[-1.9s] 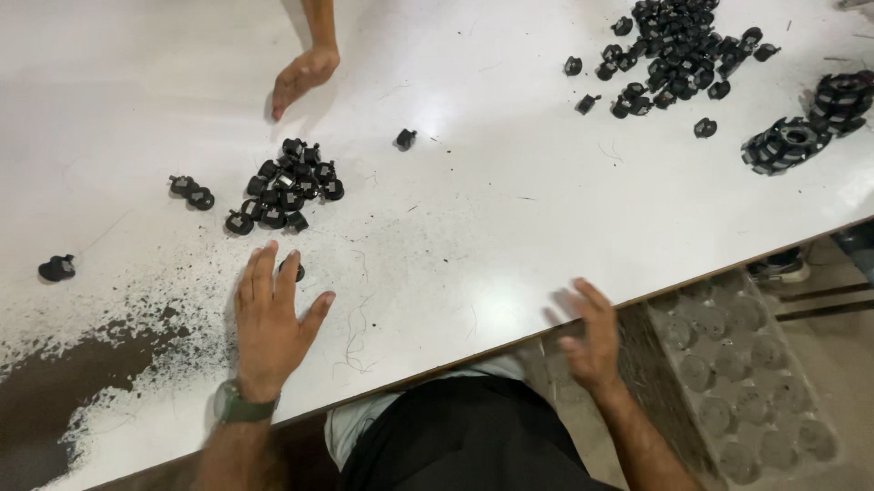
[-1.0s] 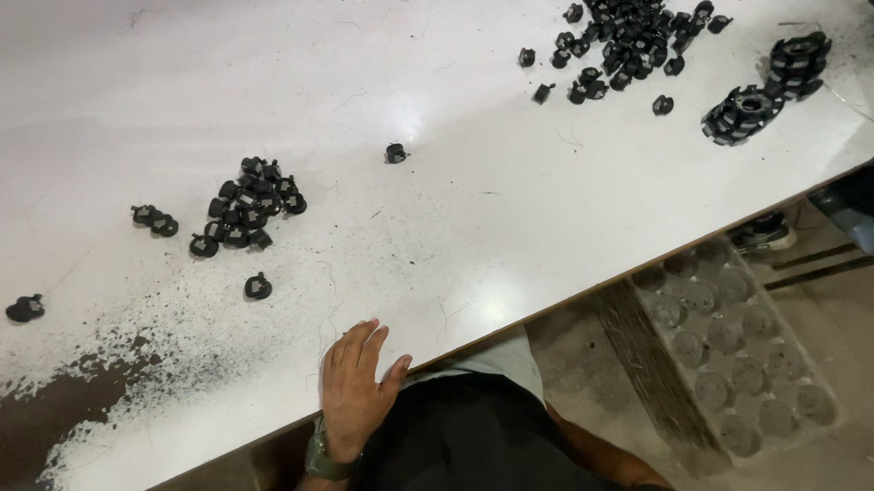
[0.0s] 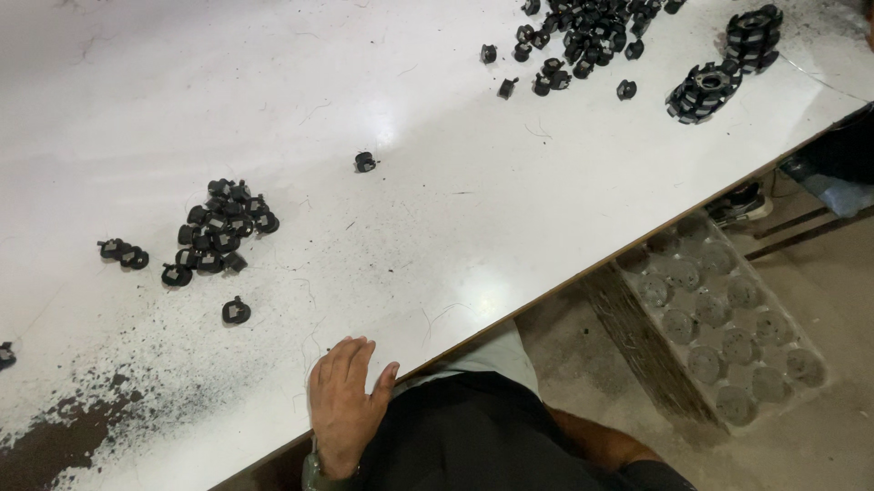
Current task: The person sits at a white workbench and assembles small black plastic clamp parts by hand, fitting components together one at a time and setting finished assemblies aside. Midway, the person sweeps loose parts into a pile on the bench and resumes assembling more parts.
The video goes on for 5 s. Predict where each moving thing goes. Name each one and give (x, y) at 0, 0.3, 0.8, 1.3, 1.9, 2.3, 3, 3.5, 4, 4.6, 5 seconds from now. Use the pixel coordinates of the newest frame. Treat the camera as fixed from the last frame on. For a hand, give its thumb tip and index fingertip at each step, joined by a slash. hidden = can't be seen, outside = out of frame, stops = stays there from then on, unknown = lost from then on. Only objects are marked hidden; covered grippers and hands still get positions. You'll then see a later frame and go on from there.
pile of small black plastic parts: (221, 230) (221, 230) (221, 230) (221, 230) (221, 230) (221, 230) (221, 230) (211, 237) (245, 239) stops
small black plastic bobbin part: (6, 356) (6, 356) (6, 356) (6, 356) (6, 356) (6, 356) outside hidden hidden hidden hidden
left hand: (394, 366)/(368, 346) (394, 366)/(369, 346) (328, 390)/(310, 365) (312, 387)/(289, 377) (254, 407)/(223, 389) (368, 405)/(343, 368) outside (171, 202)/(156, 181) (217, 242)/(196, 215) (215, 243)/(188, 220) (195, 254)/(181, 228)
right hand: (507, 395)/(520, 403) (497, 390)/(509, 392) (512, 376)/(519, 363) (392, 272)/(390, 229) (316, 424)/(278, 359) (359, 222)/(353, 196) (185, 188)/(194, 156) (133, 181)/(144, 168) (211, 192)/(227, 157) (233, 195)/(237, 165) (273, 186)/(270, 177)

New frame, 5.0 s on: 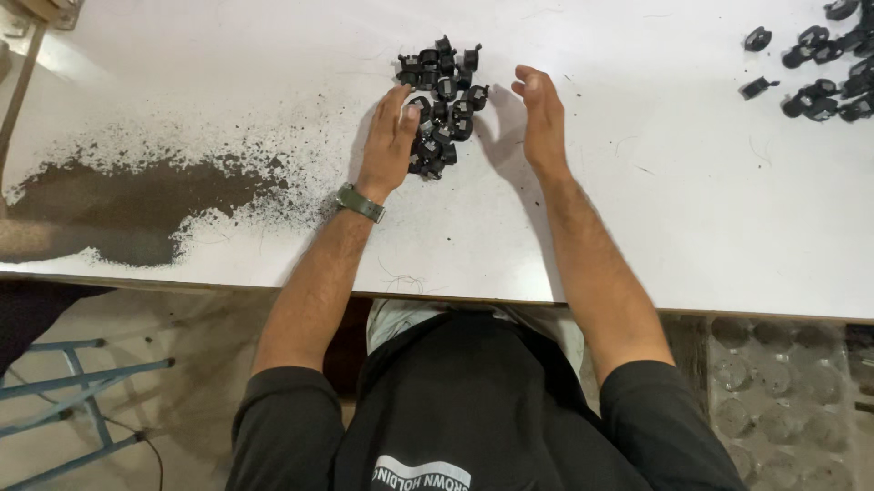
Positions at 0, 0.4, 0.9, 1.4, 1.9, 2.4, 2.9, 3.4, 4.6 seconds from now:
small black plastic bobbin part: (421, 162) (421, 162) (421, 162) (421, 162) (421, 162) (421, 162) (421, 162) (421, 162) (446, 214)
left hand: (424, 91)/(414, 62) (437, 230)/(432, 187) (377, 317)/(383, 300) (401, 294)/(393, 278) (449, 283)/(432, 262) (452, 281)/(434, 261) (460, 277)/(440, 259) (427, 218)/(427, 191) (456, 228)/(453, 204)
right hand: (523, 65)/(509, 55) (521, 170)/(513, 157) (623, 158)/(662, 136) (440, 365)/(423, 317) (648, 376)/(612, 392) (670, 330)/(626, 335) (626, 304)/(591, 310) (607, 323)/(575, 329) (615, 333)/(584, 336)

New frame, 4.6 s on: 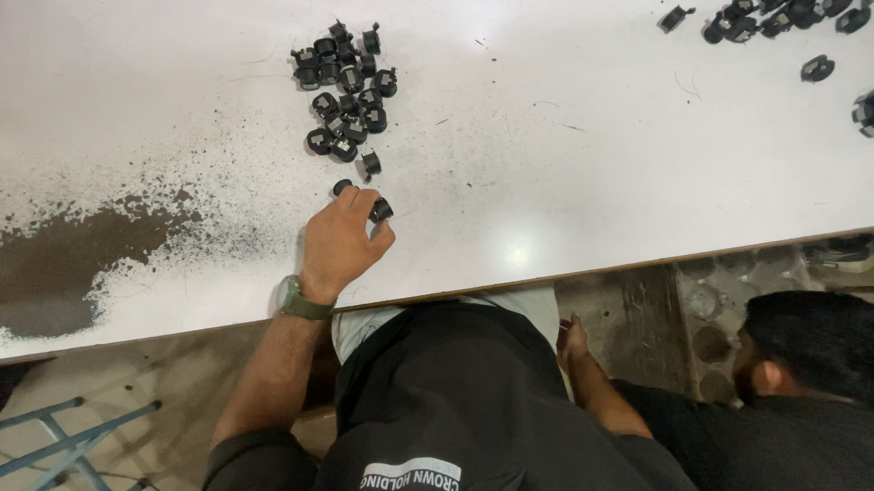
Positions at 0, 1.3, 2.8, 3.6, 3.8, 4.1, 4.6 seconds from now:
small black plastic bobbin part: (380, 210) (420, 240) (420, 239) (416, 231) (428, 233) (450, 246) (450, 244)
small blade with taped handle: hidden (721, 413) (721, 413) (439, 204) (439, 214) (466, 229) (471, 274)
left hand: (386, 226)/(378, 201) (405, 253)/(422, 224) (411, 254)/(415, 242) (404, 244)/(411, 225) (411, 249)/(418, 233) (419, 271)/(423, 261) (437, 262)/(436, 250)
right hand: (578, 294)/(550, 302) (706, 379)/(700, 368) (569, 209)/(597, 216) (440, 241)/(434, 215) (427, 249)/(430, 222) (444, 259)/(459, 238) (460, 270)/(463, 257)

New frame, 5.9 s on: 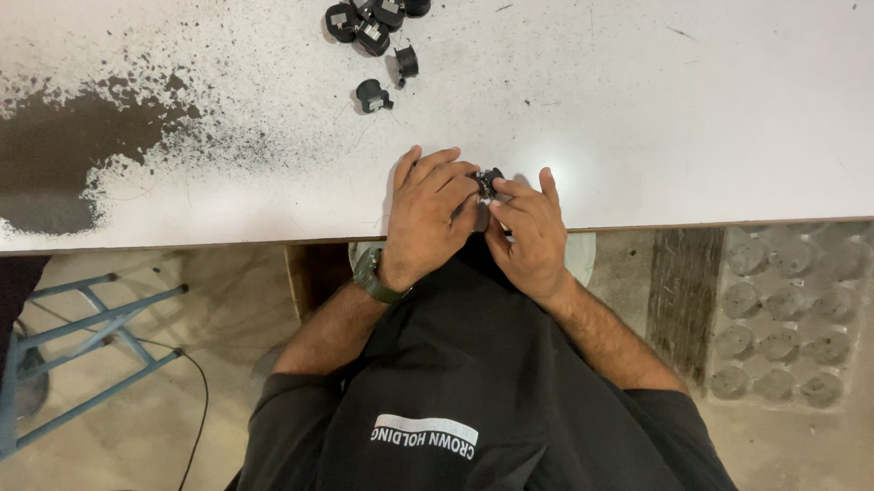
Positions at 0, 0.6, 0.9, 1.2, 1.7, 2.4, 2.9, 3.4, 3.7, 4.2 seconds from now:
small black plastic bobbin part: (488, 183) (496, 178) (492, 192) (495, 195) (491, 196) (494, 194) (627, 99) stops
small black plastic bobbin part: (371, 95) (371, 95) (371, 95) (371, 95) (371, 95) (371, 95) (371, 95) (484, 195) (488, 199) (489, 206)
small blade with taped handle: hidden (528, 162) (516, 171) (520, 173) (516, 174) (545, 170) (569, 167) (507, 167) (511, 174) (531, 204)
left hand: (471, 199)/(474, 190) (475, 191)/(488, 155) (472, 190)/(473, 182) (472, 203)/(473, 197) (473, 197)/(470, 191) (473, 205)/(468, 201) (379, 114)/(363, 79) (477, 211)/(479, 180) (473, 220)/(485, 184) (477, 218)/(473, 215)
right hand: (495, 211)/(494, 208) (503, 202)/(514, 178) (495, 210)/(503, 185) (492, 209)/(505, 186) (491, 214)/(502, 189) (495, 223)/(497, 216) (569, 176)/(576, 158) (483, 216)/(494, 181) (489, 217)/(500, 187) (509, 225)/(513, 211)

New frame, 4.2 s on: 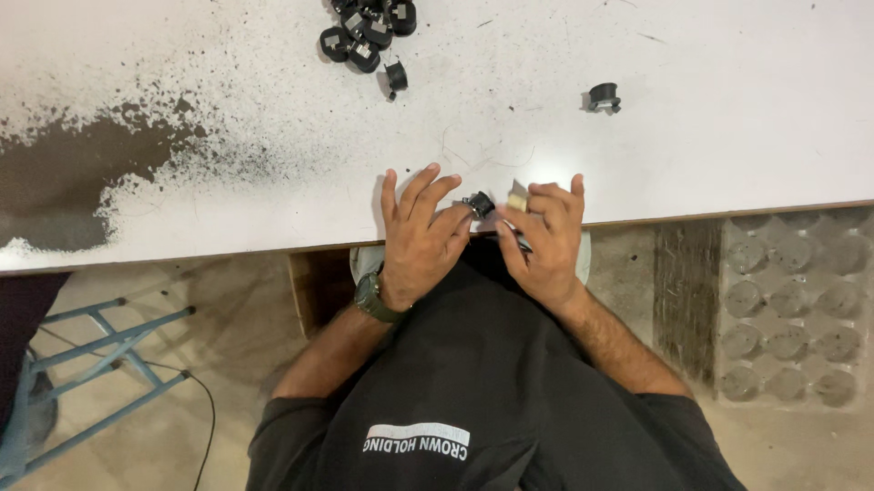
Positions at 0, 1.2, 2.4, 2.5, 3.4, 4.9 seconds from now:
small blade with taped handle: (518, 199) (481, 228) (502, 180) (501, 179) (503, 184) (495, 239)
left hand: (468, 217)/(464, 213) (462, 217)/(461, 213) (456, 212)/(453, 198) (458, 211)/(455, 202) (456, 211)/(456, 210) (467, 215)/(462, 211)
right hand: (500, 222)/(501, 207) (484, 232)/(487, 232) (479, 217)/(490, 194) (479, 216)/(492, 195) (478, 219)/(493, 199) (489, 231)/(492, 224)

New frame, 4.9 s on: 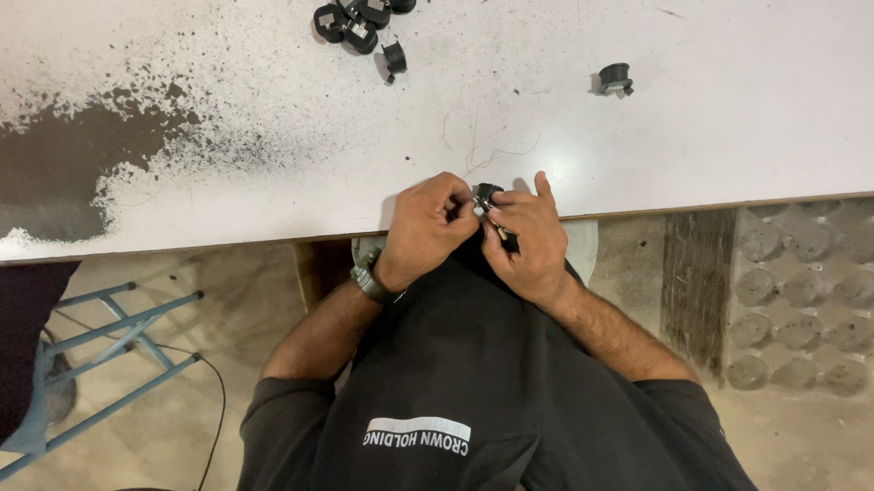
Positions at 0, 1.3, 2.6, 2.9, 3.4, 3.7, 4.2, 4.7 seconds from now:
small black plastic bobbin part: (488, 196) (622, 68) stops
small black plastic bobbin part: (395, 59) (414, 91) (488, 189) (483, 188) (482, 190) stops
small blade with taped handle: (498, 229) (558, 164) (514, 160) (530, 162) (511, 169) (508, 174) (515, 180) (497, 231)
left hand: (469, 204)/(464, 200) (412, 111)/(396, 92) (461, 219)/(456, 219) (467, 219)/(452, 203) (474, 201)/(469, 195) (471, 201)/(468, 195) (462, 211)/(459, 202) (466, 212)/(465, 204)
right hand: (492, 221)/(495, 214) (559, 187)/(551, 176) (484, 204)/(509, 184) (498, 205)/(513, 185) (480, 207)/(492, 178) (480, 211)/(493, 187) (492, 213)/(498, 195) (488, 225)/(490, 217)

